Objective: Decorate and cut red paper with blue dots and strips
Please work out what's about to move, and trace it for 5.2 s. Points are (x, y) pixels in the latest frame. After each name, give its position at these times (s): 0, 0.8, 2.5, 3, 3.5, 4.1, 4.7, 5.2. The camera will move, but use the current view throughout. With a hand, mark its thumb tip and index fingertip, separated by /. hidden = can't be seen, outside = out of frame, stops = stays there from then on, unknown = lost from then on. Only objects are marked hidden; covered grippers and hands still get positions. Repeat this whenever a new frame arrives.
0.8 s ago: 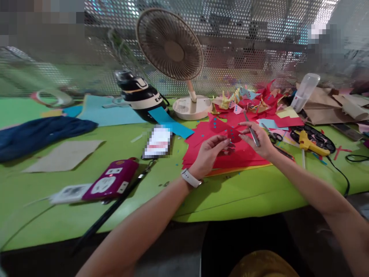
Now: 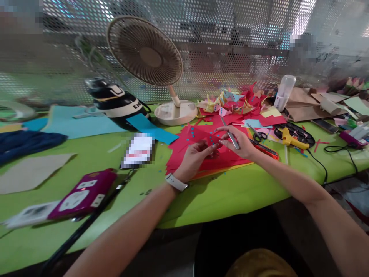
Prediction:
metal tweezers: (231, 137) (231, 136) (277, 99) (268, 121) (255, 134) (270, 134) hidden hidden
small red origami piece with blue dots: (214, 144) (215, 143) (265, 94) (258, 96) hidden hidden hidden hidden
orange and black utility knife: (265, 149) (265, 149) (265, 149) (265, 149) (255, 141) (264, 134) (259, 132) (266, 135)
black-handled scissors: (258, 135) (258, 135) (258, 135) (258, 135) (258, 135) (261, 126) stops
left hand: (219, 146)/(213, 148) (218, 144)/(213, 149) (215, 157)/(213, 162) (220, 159)/(218, 166) (228, 172)/(226, 178) (227, 167)/(225, 174) (220, 157)/(223, 157) (207, 171)/(201, 153)
right hand: (220, 142)/(217, 132) (220, 141)/(216, 132) (268, 99)/(267, 91) (261, 119)/(256, 116) (262, 148)/(254, 142) (268, 139)/(263, 132) (265, 140)/(256, 138) (236, 154)/(239, 142)

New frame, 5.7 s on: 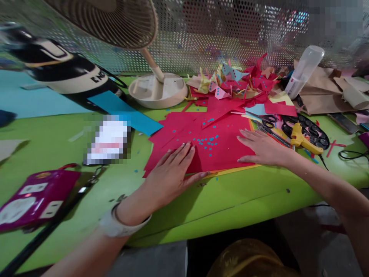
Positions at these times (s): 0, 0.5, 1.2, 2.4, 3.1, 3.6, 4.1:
red paper sheet with loose blue dots: (206, 142) (207, 143) (206, 142) (206, 140) (206, 140) (208, 139) (209, 135)
left hand: (204, 174)/(195, 147) (205, 172)/(195, 148) (202, 161)/(195, 147) (195, 158)/(196, 159) (195, 157)/(196, 157) unknown
right hand: (238, 160)/(236, 137) (248, 152)/(241, 148) (248, 149)/(247, 151) (241, 164)/(239, 155) (248, 154)/(244, 156) (237, 157)/(240, 158) unknown

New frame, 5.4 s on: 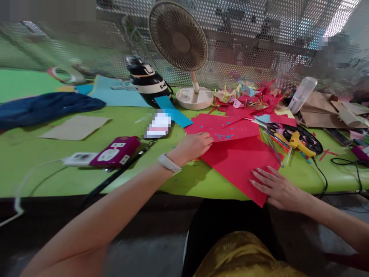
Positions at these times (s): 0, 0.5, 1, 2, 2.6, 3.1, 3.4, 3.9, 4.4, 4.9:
plain red paper sheet: (242, 163) (243, 152) (257, 133) (231, 129) (232, 132) (230, 134) (229, 133) (231, 135) (232, 135) (238, 173)
left hand: (209, 145)/(210, 146) (211, 142)/(212, 145) (212, 137)/(212, 128) (221, 117)/(225, 121) (228, 124)/(224, 120) (226, 124)/(222, 120) (227, 126)/(222, 119) (228, 128)/(224, 120) (229, 128)/(225, 121) (227, 139)/(228, 142)
right hand: (266, 197)/(250, 183) (280, 168)/(269, 163) (304, 138)/(302, 134) (265, 105)/(263, 98) (246, 121)/(257, 134) (241, 130)/(242, 131) (244, 124)/(250, 134) (246, 123)/(252, 133) (245, 123)/(255, 133) (238, 153)/(249, 155)

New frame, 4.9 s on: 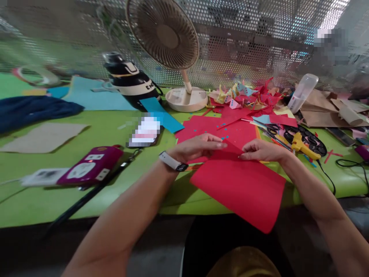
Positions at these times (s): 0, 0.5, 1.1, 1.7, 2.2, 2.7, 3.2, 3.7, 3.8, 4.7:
plain red paper sheet: (239, 183) (237, 180) (220, 136) (226, 134) (227, 134) (227, 133) (232, 136) (225, 137) (225, 144) (225, 144)
right hand: (238, 160)/(250, 162) (236, 157)/(251, 158) (250, 126)/(255, 130) (255, 118)/(259, 124) (256, 117)/(260, 124) (256, 116)/(260, 125) (256, 120)/(261, 125) (248, 122)/(253, 126) (246, 127)/(252, 131) (245, 130)/(243, 121)

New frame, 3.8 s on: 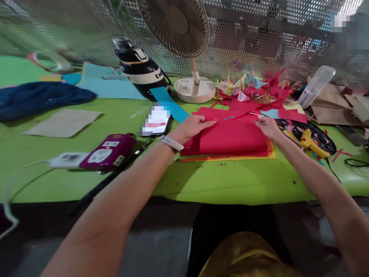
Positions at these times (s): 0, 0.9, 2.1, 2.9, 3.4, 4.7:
right hand: (254, 122)/(260, 126) (253, 124)/(251, 115) (239, 130)/(245, 127) (251, 132)/(252, 124) stops

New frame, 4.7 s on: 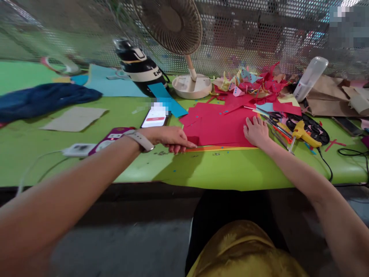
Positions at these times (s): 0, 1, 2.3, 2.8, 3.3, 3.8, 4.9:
orange and black utility knife: (280, 129) (280, 129) (280, 129) (280, 129) (280, 129) (281, 132) (266, 113)
plain red paper sheet: (220, 130) (224, 130) (226, 129) (224, 131) (224, 130) (215, 117) hidden
right hand: (245, 126)/(247, 118) (253, 142)/(249, 123) (245, 139)/(249, 124) (245, 138)/(249, 124) (245, 139)/(250, 125) (283, 125)/(279, 124) (277, 118)/(280, 113)

